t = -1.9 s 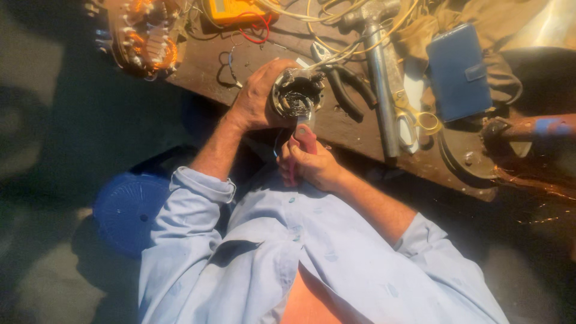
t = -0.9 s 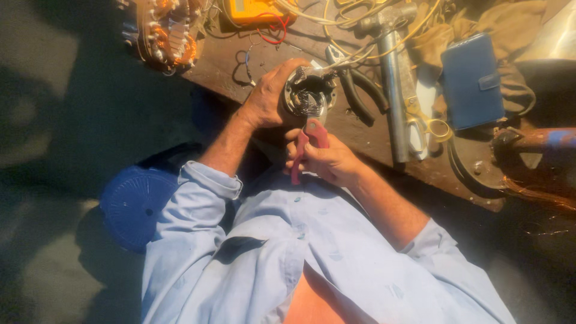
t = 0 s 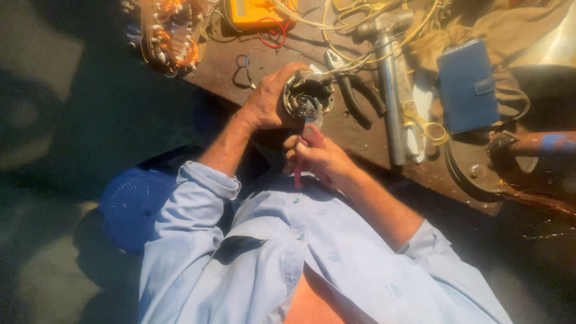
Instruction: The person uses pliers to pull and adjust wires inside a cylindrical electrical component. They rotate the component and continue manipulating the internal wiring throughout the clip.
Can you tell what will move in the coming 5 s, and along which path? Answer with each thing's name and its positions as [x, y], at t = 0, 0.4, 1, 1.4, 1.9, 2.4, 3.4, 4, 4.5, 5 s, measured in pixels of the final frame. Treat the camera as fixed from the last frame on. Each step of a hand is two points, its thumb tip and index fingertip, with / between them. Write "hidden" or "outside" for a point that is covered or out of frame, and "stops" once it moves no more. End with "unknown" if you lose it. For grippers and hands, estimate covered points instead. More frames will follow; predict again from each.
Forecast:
red-handled pliers: [310, 140] [307, 141] [310, 139] [311, 137] [319, 139] [416, 121] [391, 122] stops
left hand: [310, 117]/[309, 72] [312, 116]/[308, 69] [309, 114]/[307, 68] [310, 112]/[308, 68] [310, 116]/[305, 67] [311, 123]/[300, 53] [316, 120]/[312, 98] [313, 116]/[312, 99] [287, 94]/[284, 91] [307, 104]/[302, 85]
right hand: [300, 144]/[292, 142] [305, 137]/[297, 148] [309, 139]/[295, 143] [308, 138]/[300, 147] [304, 149]/[309, 142] [401, 125]/[407, 99] [300, 120]/[308, 86] [303, 117]/[308, 89] [292, 119]/[305, 88] [296, 115]/[307, 86]

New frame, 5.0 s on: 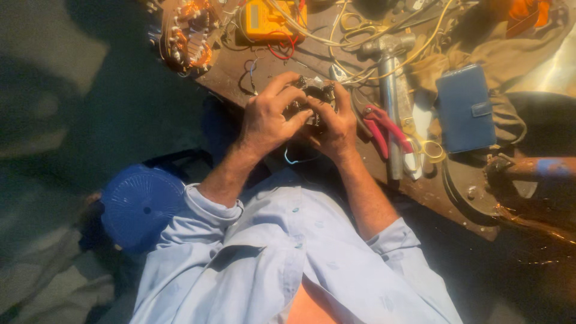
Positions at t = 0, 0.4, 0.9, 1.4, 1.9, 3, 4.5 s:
left hand: [310, 112]/[305, 94] [292, 94]/[294, 76] [316, 130]/[298, 66] [317, 128]/[306, 78] [314, 129]/[305, 76] [316, 130]/[311, 77] [299, 94]/[285, 69]
right hand: [299, 123]/[311, 96] [295, 122]/[311, 95] [308, 122]/[335, 95] [320, 115]/[333, 95] [331, 103]/[337, 93] [325, 121]/[329, 122] [293, 118]/[337, 79]

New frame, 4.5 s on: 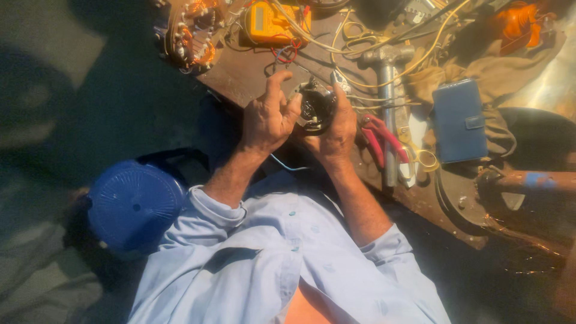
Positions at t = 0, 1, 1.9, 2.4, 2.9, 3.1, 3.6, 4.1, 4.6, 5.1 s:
cylindrical motor stator with wires: [314, 107] [316, 110] [317, 107] [330, 110] [340, 112] [340, 115] [341, 124] [315, 121] [295, 116] [306, 106]
left hand: [300, 97]/[287, 72] [322, 77]/[331, 86] [324, 150]/[310, 60] [332, 131]/[322, 78] [349, 137]/[334, 83] [343, 138]/[335, 83] [338, 148]/[340, 95] [319, 146]/[310, 86] [306, 119]/[302, 96] [298, 102]/[300, 106]
right hand: [292, 121]/[338, 84] [295, 126]/[348, 82] [343, 117]/[353, 98] [356, 111]/[355, 100] [354, 115]/[350, 107] [353, 114]/[347, 113] [352, 117]/[348, 115] [360, 133]/[363, 122] [352, 155]/[364, 146] [312, 145]/[328, 120]

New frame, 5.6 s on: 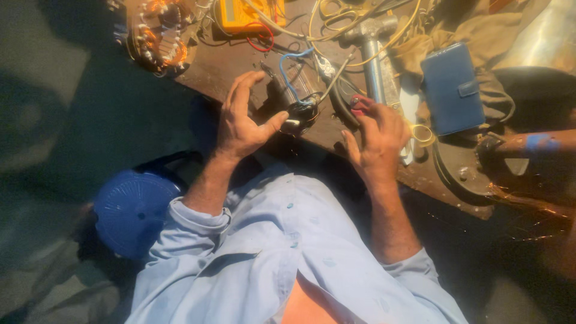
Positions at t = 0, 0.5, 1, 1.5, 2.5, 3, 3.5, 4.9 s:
cylindrical motor stator with wires: [292, 87] [296, 86] [282, 72] [280, 64] [290, 68] [299, 75] [299, 73] [309, 78]
left hand: [284, 115]/[261, 75] [303, 99]/[284, 63] [273, 60]/[255, 77] [253, 61]/[246, 40] [314, 92]/[283, 32] [315, 95]/[284, 34] [321, 91]/[292, 41] [228, 74]/[214, 61]
right hand: [344, 134]/[356, 117] [346, 127]/[359, 115] [343, 126]/[356, 107] [322, 68]/[324, 31] [294, 39]/[297, 34] [299, 76]/[298, 56] [290, 55]/[298, 38] [320, 92]/[347, 55]

